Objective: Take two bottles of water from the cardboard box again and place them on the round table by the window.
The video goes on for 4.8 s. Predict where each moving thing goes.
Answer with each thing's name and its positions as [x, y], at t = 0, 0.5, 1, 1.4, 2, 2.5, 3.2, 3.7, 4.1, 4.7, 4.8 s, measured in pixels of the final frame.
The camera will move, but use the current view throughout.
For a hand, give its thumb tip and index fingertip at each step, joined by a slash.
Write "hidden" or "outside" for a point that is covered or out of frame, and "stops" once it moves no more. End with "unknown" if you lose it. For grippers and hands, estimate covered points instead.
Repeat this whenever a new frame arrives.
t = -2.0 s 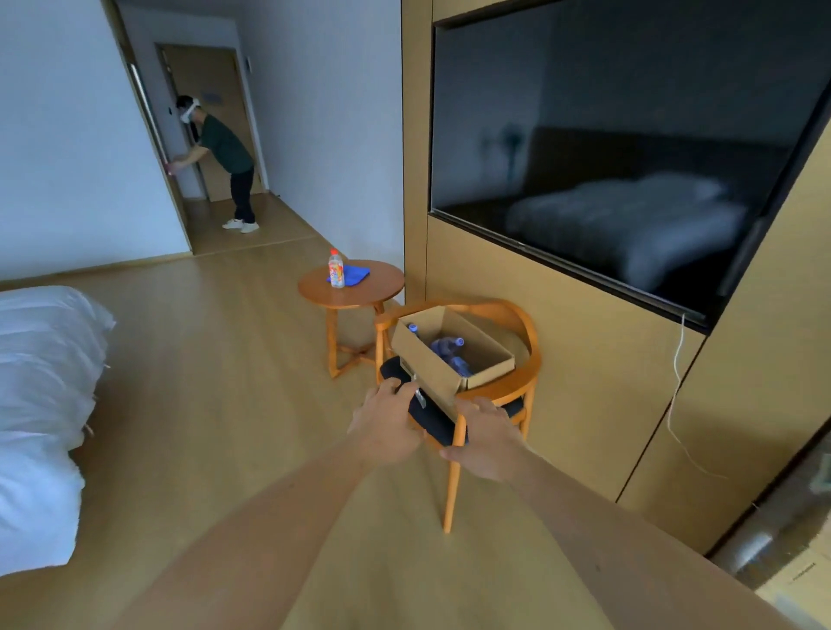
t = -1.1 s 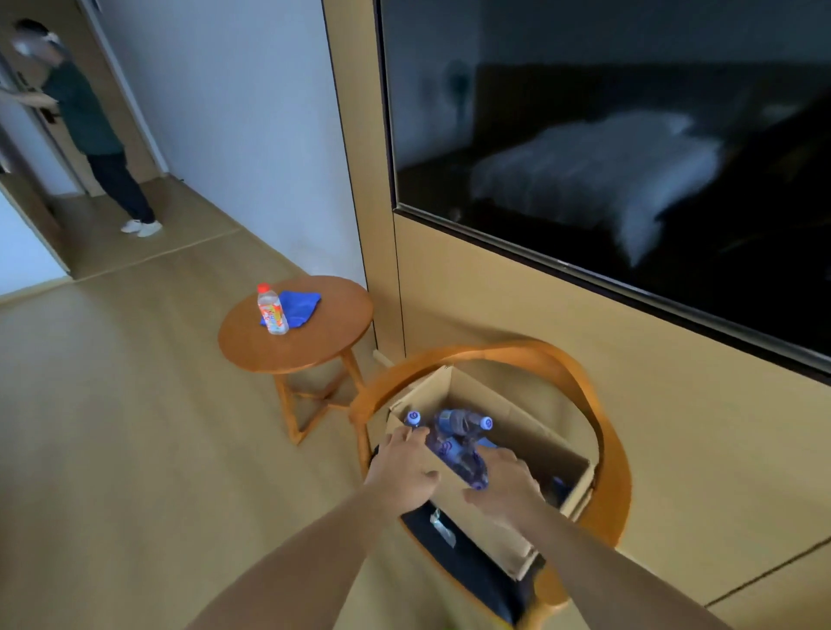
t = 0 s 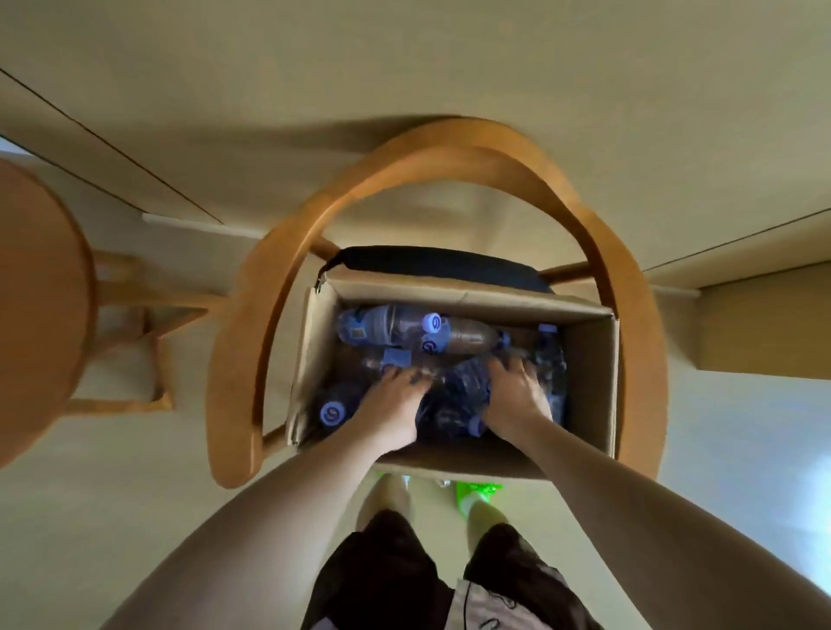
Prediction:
clear water bottle with blue label: [444, 418] [443, 421] [441, 419] [442, 395] outside hidden hidden hidden hidden hidden hidden
clear water bottle with blue label: [549, 368] [532, 366] [529, 378] [544, 387] outside hidden hidden hidden hidden hidden hidden
left hand: [404, 423]/[427, 380] [422, 435]/[442, 398] [422, 432]/[439, 408] [467, 413]/[450, 376] outside unknown
right hand: [483, 412]/[492, 361] [503, 380]/[555, 353] [505, 394]/[553, 341] [514, 395]/[548, 316] outside unknown

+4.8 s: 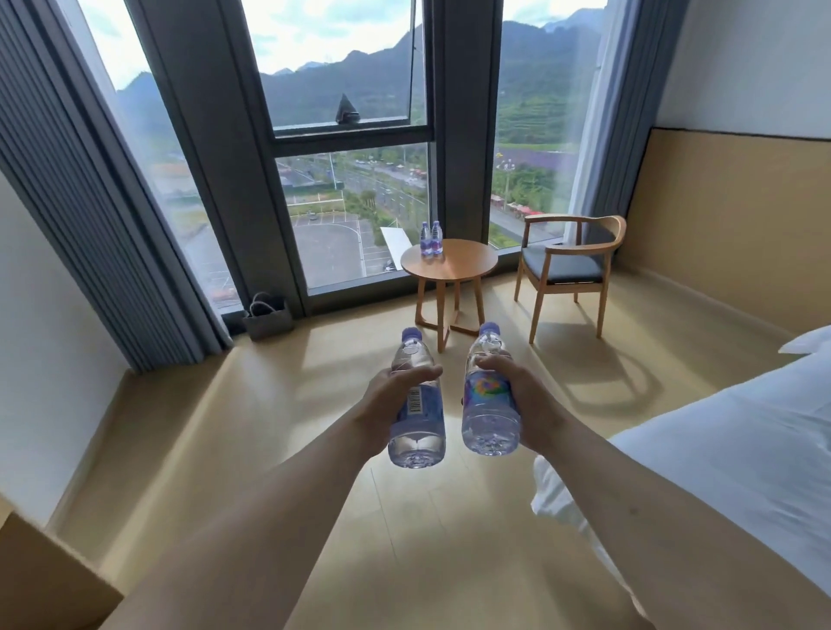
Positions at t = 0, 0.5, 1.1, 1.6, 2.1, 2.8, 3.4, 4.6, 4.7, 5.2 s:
clear water bottle with blue label: [415, 403] [394, 286] [426, 242] [441, 222] [442, 209] [456, 220] [457, 232] [450, 235] stops
clear water bottle with blue label: [491, 392] [439, 284] [457, 242] [466, 217] [462, 203] [472, 215] [470, 230] [459, 233] stops
left hand: [443, 373]/[427, 375] [410, 266]/[403, 273] [439, 229]/[433, 235] [453, 211]/[448, 216] [450, 198]/[445, 203] [466, 207]/[458, 216] [456, 228]/[457, 227] [445, 227]/[452, 229] [445, 227]/[452, 229] [444, 211]/[444, 210]
right hand: [471, 363]/[471, 367] [427, 266]/[433, 274] [450, 231]/[453, 235] [459, 207]/[462, 214] [455, 196]/[458, 199] [463, 207]/[469, 214] [470, 231]/[467, 229] [463, 233]/[459, 230] [463, 232]/[459, 230] [455, 210]/[453, 207]

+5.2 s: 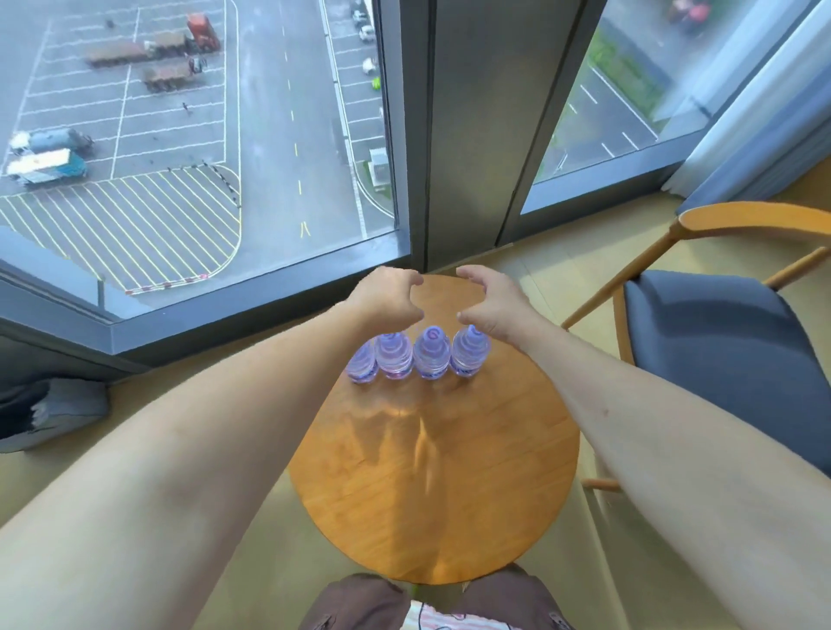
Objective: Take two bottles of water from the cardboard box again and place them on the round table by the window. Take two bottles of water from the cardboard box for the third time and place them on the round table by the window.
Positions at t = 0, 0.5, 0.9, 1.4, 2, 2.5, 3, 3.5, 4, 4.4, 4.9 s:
left hand: [417, 311]/[419, 277] [245, 272]/[202, 209] outside unknown
right hand: [466, 320]/[458, 273] [290, 284]/[270, 210] outside unknown

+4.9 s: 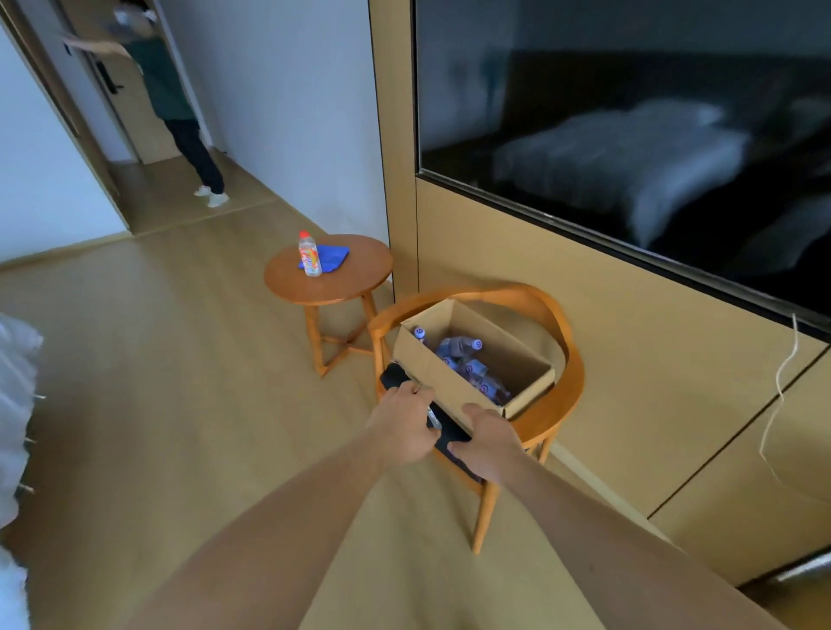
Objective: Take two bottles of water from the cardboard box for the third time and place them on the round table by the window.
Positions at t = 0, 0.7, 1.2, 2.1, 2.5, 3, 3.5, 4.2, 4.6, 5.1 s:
clear water bottle with blue label: [419, 336] [419, 336] [419, 336] [433, 340] [432, 355] [442, 349] [458, 302] [520, 285] [570, 387] outside
clear water bottle with blue label: [491, 387] [491, 387] [491, 387] [491, 387] [488, 387] [485, 382] [485, 326] [529, 316] [558, 451] outside
left hand: [435, 431]/[428, 397] [434, 347]/[432, 335] [442, 343]/[448, 336] [434, 353]/[439, 346] [435, 373]/[444, 369] [444, 365]/[445, 363] [489, 305]/[478, 309] [575, 277]/[553, 276] [674, 401]/[655, 389] unknown
right hand: [454, 442]/[462, 415] [450, 364]/[462, 355] [460, 361]/[472, 369] [475, 379]/[479, 393] [496, 368]/[486, 401] [481, 376]/[483, 384] [478, 332]/[481, 328] [551, 302]/[540, 311] [590, 428]/[589, 443] outside

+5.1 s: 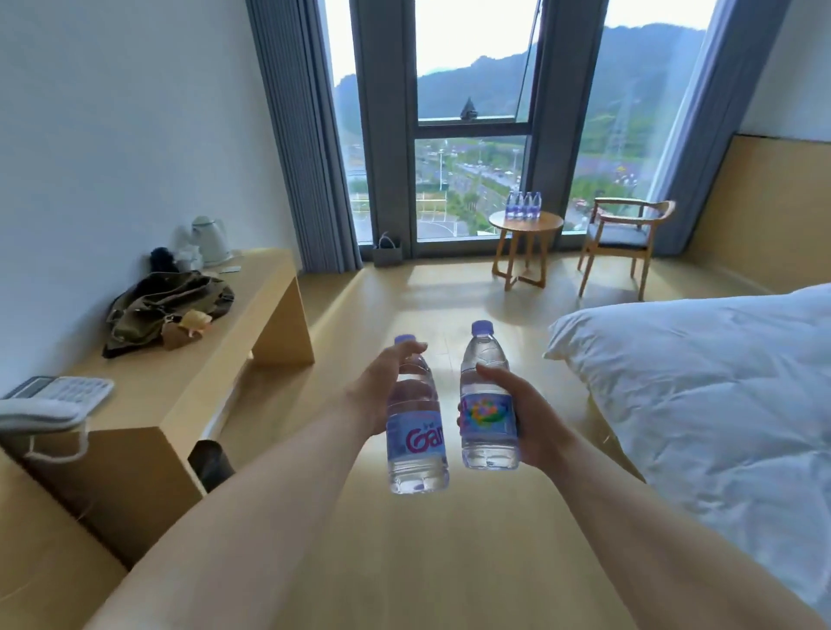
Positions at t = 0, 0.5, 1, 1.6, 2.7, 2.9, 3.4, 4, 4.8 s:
clear water bottle with blue label: [415, 421] [463, 283] [490, 245] [522, 205] [531, 175] [535, 168] [523, 170] [514, 171] [516, 192]
clear water bottle with blue label: [488, 401] [510, 282] [525, 247] [544, 206] [546, 179] [548, 170] [536, 168] [526, 182] [525, 201]
left hand: [431, 350]/[427, 372] [484, 255]/[479, 272] [505, 230]/[502, 244] [527, 196]/[526, 207] [535, 170]/[533, 179] [539, 164]/[536, 173] [528, 165]/[527, 173] [521, 172]/[520, 178] [517, 199]/[517, 199]
right hand: [469, 375]/[461, 391] [500, 269]/[496, 281] [521, 237]/[517, 249] [540, 197]/[535, 210] [542, 175]/[540, 185] [544, 167]/[541, 176] [538, 164]/[532, 169] [524, 181]/[528, 184] [523, 198]/[526, 203]

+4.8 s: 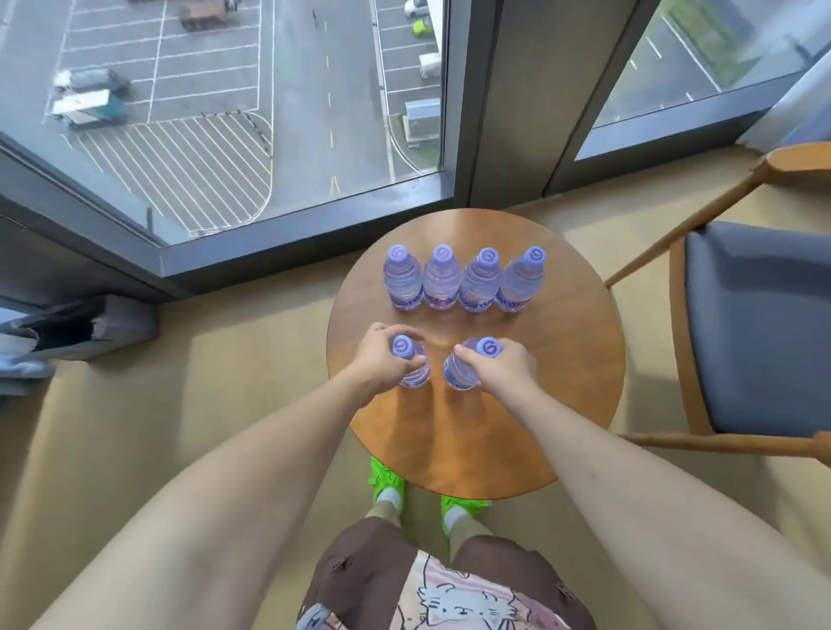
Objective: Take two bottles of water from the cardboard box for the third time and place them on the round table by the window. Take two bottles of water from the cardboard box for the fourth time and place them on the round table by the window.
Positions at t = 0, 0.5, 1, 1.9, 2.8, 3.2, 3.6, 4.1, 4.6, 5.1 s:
clear water bottle with blue label: [410, 361] [407, 317] [419, 299] [419, 323] hidden hidden hidden hidden hidden hidden
clear water bottle with blue label: [469, 364] [463, 322] [457, 308] [459, 332] hidden hidden hidden hidden hidden hidden
left hand: [424, 360]/[422, 341] [413, 329]/[419, 306] [419, 311]/[429, 289] [281, 254]/[250, 216] unknown
right hand: [453, 345]/[470, 356] [452, 303]/[469, 311] [443, 295]/[459, 299] [330, 248]/[340, 201] unknown

